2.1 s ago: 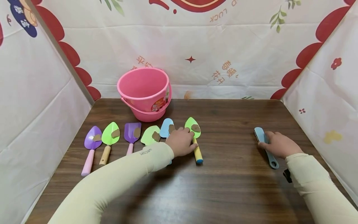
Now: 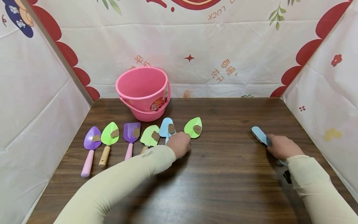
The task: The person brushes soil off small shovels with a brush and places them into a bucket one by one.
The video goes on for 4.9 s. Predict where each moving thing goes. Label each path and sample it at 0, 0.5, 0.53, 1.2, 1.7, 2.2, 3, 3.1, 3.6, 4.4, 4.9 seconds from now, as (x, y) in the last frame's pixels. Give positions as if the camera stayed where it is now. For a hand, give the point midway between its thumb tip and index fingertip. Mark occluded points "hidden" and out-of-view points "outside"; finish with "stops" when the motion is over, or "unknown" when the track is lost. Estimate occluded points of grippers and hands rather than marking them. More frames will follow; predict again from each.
light blue scrub brush: (267, 142) (260, 137) (259, 136) (231, 130) (213, 128) (207, 128) (199, 132) (199, 133) (202, 132) stops
left hand: (192, 146) (190, 142) (190, 142) (190, 142) (189, 142) (187, 139) (188, 140) (187, 140) (187, 141) stops
right hand: (273, 142) (266, 136) (265, 136) (238, 129) (220, 128) (214, 128) (206, 135) (207, 135) (208, 134) stops

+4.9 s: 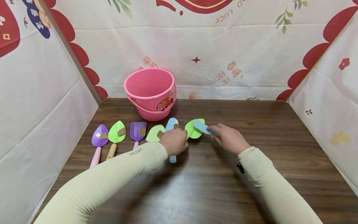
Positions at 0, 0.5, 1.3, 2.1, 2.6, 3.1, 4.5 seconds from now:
light blue scrub brush: (209, 131) (210, 131) (221, 125) (201, 134) (216, 125) (202, 128) (202, 132)
right hand: (215, 133) (217, 133) (228, 127) (209, 137) (223, 126) (210, 131) (209, 135)

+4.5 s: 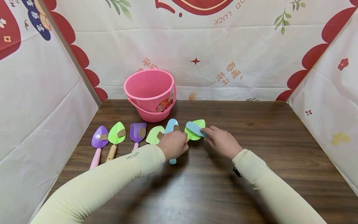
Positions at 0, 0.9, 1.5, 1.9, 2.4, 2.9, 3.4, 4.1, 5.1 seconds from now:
green shovel with yellow handle: (187, 138) (189, 138) (183, 138) (179, 130) (180, 125) (181, 127) (184, 130) (186, 131) (185, 133)
light blue scrub brush: (202, 133) (197, 134) (218, 123) (222, 123) (221, 124) (220, 124) (219, 124) (202, 131) (208, 129)
left hand: (190, 145) (190, 144) (185, 144) (182, 135) (182, 130) (183, 131) (187, 134) (190, 136) (188, 138)
right hand: (209, 135) (205, 137) (223, 125) (228, 126) (227, 126) (227, 127) (226, 127) (209, 135) (215, 132)

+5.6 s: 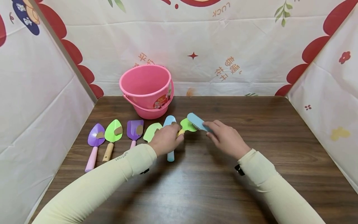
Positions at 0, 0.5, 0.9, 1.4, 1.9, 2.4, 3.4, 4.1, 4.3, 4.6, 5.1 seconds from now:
light blue scrub brush: (204, 126) (201, 128) (210, 121) (214, 123) (201, 128) (214, 120) (213, 124) (198, 128) (201, 127) (208, 124) (214, 123)
right hand: (211, 129) (208, 131) (217, 125) (220, 125) (208, 130) (221, 123) (219, 125) (206, 132) (208, 130) (215, 126) (221, 125)

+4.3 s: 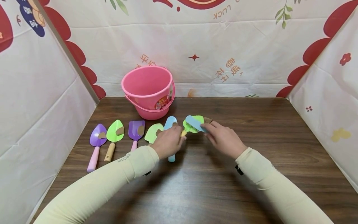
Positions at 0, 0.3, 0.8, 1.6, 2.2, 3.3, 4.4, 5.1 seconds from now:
green shovel with yellow handle: (185, 131) (185, 132) (180, 127) (133, 77) (141, 89) hidden (159, 88) (164, 87)
light blue scrub brush: (201, 128) (209, 125) (215, 123) (224, 126) (228, 127) (224, 127) (222, 132) (222, 130)
left hand: (188, 137) (188, 138) (184, 132) (134, 82) (143, 87) (151, 92) (167, 90) (173, 91)
right hand: (209, 131) (215, 127) (222, 125) (231, 129) (235, 131) (232, 132) (232, 137) (232, 135)

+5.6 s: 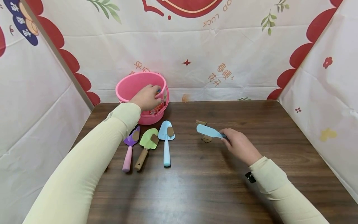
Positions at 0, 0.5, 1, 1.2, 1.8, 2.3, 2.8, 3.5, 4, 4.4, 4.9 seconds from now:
light blue scrub brush: (215, 134) (215, 133) (215, 135) (214, 135) (212, 140) (208, 137) (208, 137) (210, 137) (210, 136) (210, 133) (206, 134)
light blue shovel: (166, 142) (166, 142) (166, 142) (166, 142) (166, 142) (166, 142) (166, 142) (165, 142) (168, 140) (171, 138) (174, 140)
left hand: (166, 97) (168, 96) (169, 96) (169, 96) (161, 94) (169, 127) (170, 148) (170, 150) (170, 147) (173, 146) (176, 146)
right hand: (226, 137) (224, 139) (226, 140) (225, 140) (223, 141) (218, 140) (219, 142) (220, 143) (219, 142) (219, 141) (215, 141)

